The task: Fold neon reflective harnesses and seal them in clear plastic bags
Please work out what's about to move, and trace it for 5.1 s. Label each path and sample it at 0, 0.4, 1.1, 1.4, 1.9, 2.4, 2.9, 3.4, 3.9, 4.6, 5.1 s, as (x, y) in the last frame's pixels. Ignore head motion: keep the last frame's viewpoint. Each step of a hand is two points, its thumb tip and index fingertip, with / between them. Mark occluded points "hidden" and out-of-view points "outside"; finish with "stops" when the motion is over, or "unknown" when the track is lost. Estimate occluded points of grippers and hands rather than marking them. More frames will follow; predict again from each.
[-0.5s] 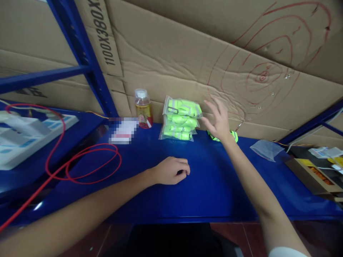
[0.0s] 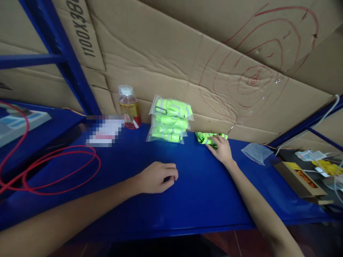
neon reflective harness: (211, 138) (193, 153) (186, 166) (184, 161) (182, 163) (183, 166) (180, 167) (182, 164) (185, 162) (187, 159) (191, 139)
left hand: (172, 177)/(175, 182) (179, 175)/(182, 151) (173, 166)/(180, 151) (174, 155)/(172, 144) (173, 163)/(174, 149) unknown
right hand: (207, 144)/(209, 138) (189, 167)/(188, 158) (192, 166)/(189, 158) (195, 158)/(193, 153) (189, 171)/(186, 153) (201, 150)/(196, 145) (186, 169)/(182, 159) (197, 155)/(197, 146) (204, 156)/(202, 142) (207, 148)/(206, 143) (232, 122)/(232, 116)

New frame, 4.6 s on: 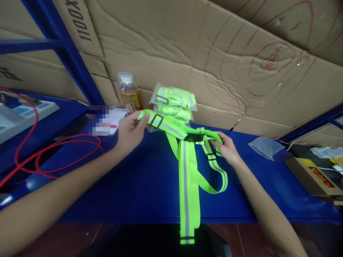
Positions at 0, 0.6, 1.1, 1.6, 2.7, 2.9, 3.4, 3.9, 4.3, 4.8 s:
neon reflective harness: (188, 151) (182, 123) (182, 129) (183, 133) (180, 164) (178, 168) (180, 169) (180, 173) (176, 184) (178, 184)
left hand: (150, 114)/(152, 117) (75, 30)/(104, 53) unknown
right hand: (210, 141)/(210, 136) (239, 112)/(240, 105) unknown

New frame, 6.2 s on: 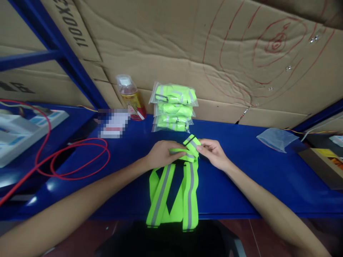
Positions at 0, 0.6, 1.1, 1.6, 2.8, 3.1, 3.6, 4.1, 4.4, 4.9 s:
neon reflective harness: (178, 175) (177, 175) (176, 176) (177, 179) (183, 174) (183, 174) (184, 173) (185, 172) (186, 169) (184, 164)
left hand: (185, 153)/(186, 152) (179, 158)/(181, 149) (176, 145)/(172, 150) (173, 153)/(168, 155) (176, 152)/(175, 140) (174, 148)/(177, 147) (175, 151)/(177, 146) (176, 154)/(175, 142) (176, 150)/(177, 140) (175, 150)/(180, 143)
right hand: (196, 147)/(192, 149) (187, 155)/(184, 153) (184, 163)/(183, 150) (188, 156)/(184, 154) (191, 151)/(193, 147) (192, 154)/(190, 149) (194, 153)/(191, 151) (194, 152)/(195, 144) (195, 152)/(199, 145) (196, 153)/(200, 154)

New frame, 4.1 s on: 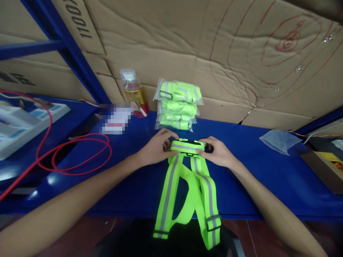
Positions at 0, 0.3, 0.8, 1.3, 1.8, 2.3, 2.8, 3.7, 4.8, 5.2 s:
neon reflective harness: (187, 171) (188, 168) (187, 163) (187, 162) (187, 158) (186, 158) (187, 158) (187, 155) (189, 141) (188, 140)
left hand: (179, 152)/(178, 141) (179, 149)/(180, 138) (178, 148)/(183, 142) (177, 149)/(178, 145) (173, 156)/(183, 139) (178, 152)/(185, 144) (177, 157)/(181, 155) (173, 158)/(183, 156) (180, 144)/(179, 132) (181, 140)/(180, 131)
right hand: (197, 151)/(198, 144) (198, 152)/(202, 144) (199, 152)/(203, 153) (194, 155)/(196, 145) (199, 152)/(198, 150) (196, 159)/(195, 158) (195, 161)/(194, 147) (195, 162)/(195, 143) (193, 152)/(203, 139) (190, 154)/(201, 140)

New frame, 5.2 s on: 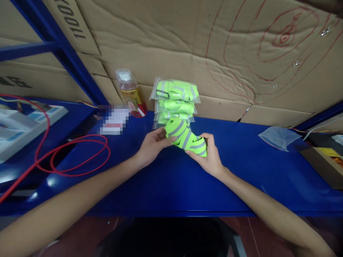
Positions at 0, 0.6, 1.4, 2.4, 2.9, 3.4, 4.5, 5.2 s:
neon reflective harness: (185, 138) (184, 143) (186, 150) (175, 153) (180, 160) (178, 151) (176, 148) (182, 154)
clear plastic bag: (279, 138) (279, 138) (279, 138) (230, 142) (201, 140) (207, 138) (207, 150) (209, 155)
left hand: (178, 139)/(177, 130) (179, 142)/(177, 129) (173, 140)/(178, 140) (179, 145)/(177, 143) (186, 143)/(183, 149) (180, 139)/(176, 140) (179, 138)/(171, 142) (186, 148)/(180, 151)
right hand: (188, 152)/(199, 138) (185, 161)/(186, 141) (171, 172)/(171, 146) (216, 136)/(217, 140) (191, 153)/(193, 146) (195, 150)/(193, 145) (195, 157)/(187, 147) (190, 157)/(195, 132)

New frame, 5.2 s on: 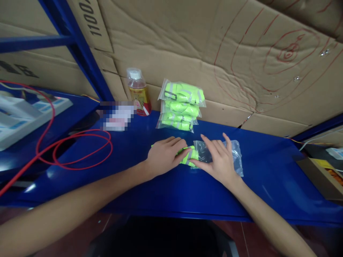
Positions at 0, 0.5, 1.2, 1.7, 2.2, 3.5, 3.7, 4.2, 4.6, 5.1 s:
neon reflective harness: (185, 155) (187, 156) (193, 157) (195, 154) (195, 160) stops
clear plastic bag: (219, 157) (212, 155) (210, 160) (213, 154) (212, 152) (211, 154) (211, 154) (213, 153) (209, 153) (214, 154)
left hand: (190, 150)/(183, 151) (178, 164)/(187, 154) (184, 159)/(190, 155) (185, 157)/(192, 156) (189, 161)/(193, 163) (184, 156)/(192, 158) (182, 162)/(190, 158) (181, 163)/(194, 158) (180, 159)/(191, 156) (189, 161)/(193, 164)
right hand: (192, 158)/(200, 134) (190, 161)/(196, 137) (196, 167)/(200, 146) (199, 161)/(202, 144) (197, 163)/(194, 149) (189, 164)/(187, 147) (190, 163)/(187, 150) (192, 163)/(189, 147) (193, 162)/(194, 141) (193, 161)/(189, 150)

